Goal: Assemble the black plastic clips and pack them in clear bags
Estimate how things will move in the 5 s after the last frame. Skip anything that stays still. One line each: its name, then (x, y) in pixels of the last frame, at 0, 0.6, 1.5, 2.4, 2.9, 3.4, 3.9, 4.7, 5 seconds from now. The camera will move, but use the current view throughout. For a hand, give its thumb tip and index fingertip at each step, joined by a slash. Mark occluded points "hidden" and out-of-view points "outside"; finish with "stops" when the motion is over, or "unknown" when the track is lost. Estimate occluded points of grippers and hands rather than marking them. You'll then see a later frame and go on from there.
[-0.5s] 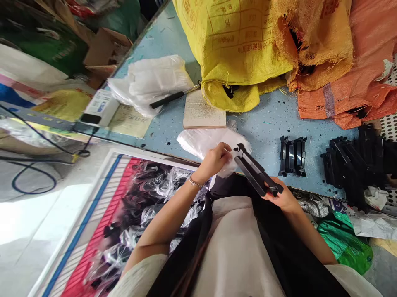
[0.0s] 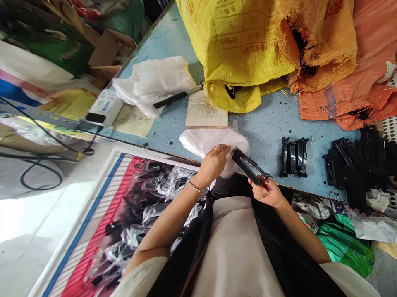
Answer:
black plastic clip set: (251, 167) (216, 178) hidden hidden hidden hidden hidden hidden hidden
black plastic clip set: (288, 157) (288, 157) (279, 154) (249, 173) (212, 180) hidden hidden hidden hidden
black plastic clip set: (301, 157) (301, 157) (301, 157) (301, 157) (301, 157) (301, 156) (279, 159) (244, 170) (249, 166)
clear plastic bag: (227, 161) (219, 179) hidden hidden hidden hidden hidden hidden hidden
clear plastic bag: hidden hidden (229, 153) (228, 155) (214, 176) hidden hidden hidden hidden
left hand: (225, 155)/(233, 148) (219, 205)/(229, 194) (233, 156)/(232, 160) (228, 169)/(242, 156) (222, 204)/(228, 191) (215, 175)/(216, 175) (230, 155)/(229, 158) (223, 157)/(233, 147) (235, 173)/(247, 161)
right hand: (259, 177)/(251, 184) (243, 192)/(240, 189) (284, 167)/(285, 163) (254, 181)/(244, 184) (245, 191)/(239, 181) (305, 155)/(303, 149) (292, 159)/(288, 155) (252, 181)/(247, 183) (256, 175)/(247, 180)

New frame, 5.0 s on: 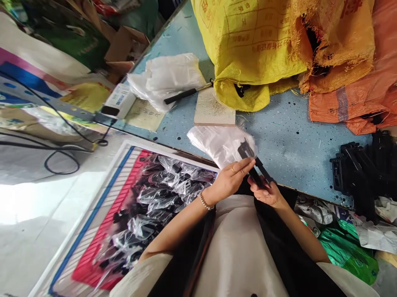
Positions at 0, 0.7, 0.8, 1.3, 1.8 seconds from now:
clear plastic bag: (241, 152) (246, 159) (250, 162) hidden hidden
left hand: (240, 172)/(253, 160) (240, 185)/(253, 177) (244, 193)/(258, 186) (199, 184)/(198, 183) (225, 180)/(224, 176)
right hand: (261, 176)/(252, 179) (254, 180)/(249, 192) unknown

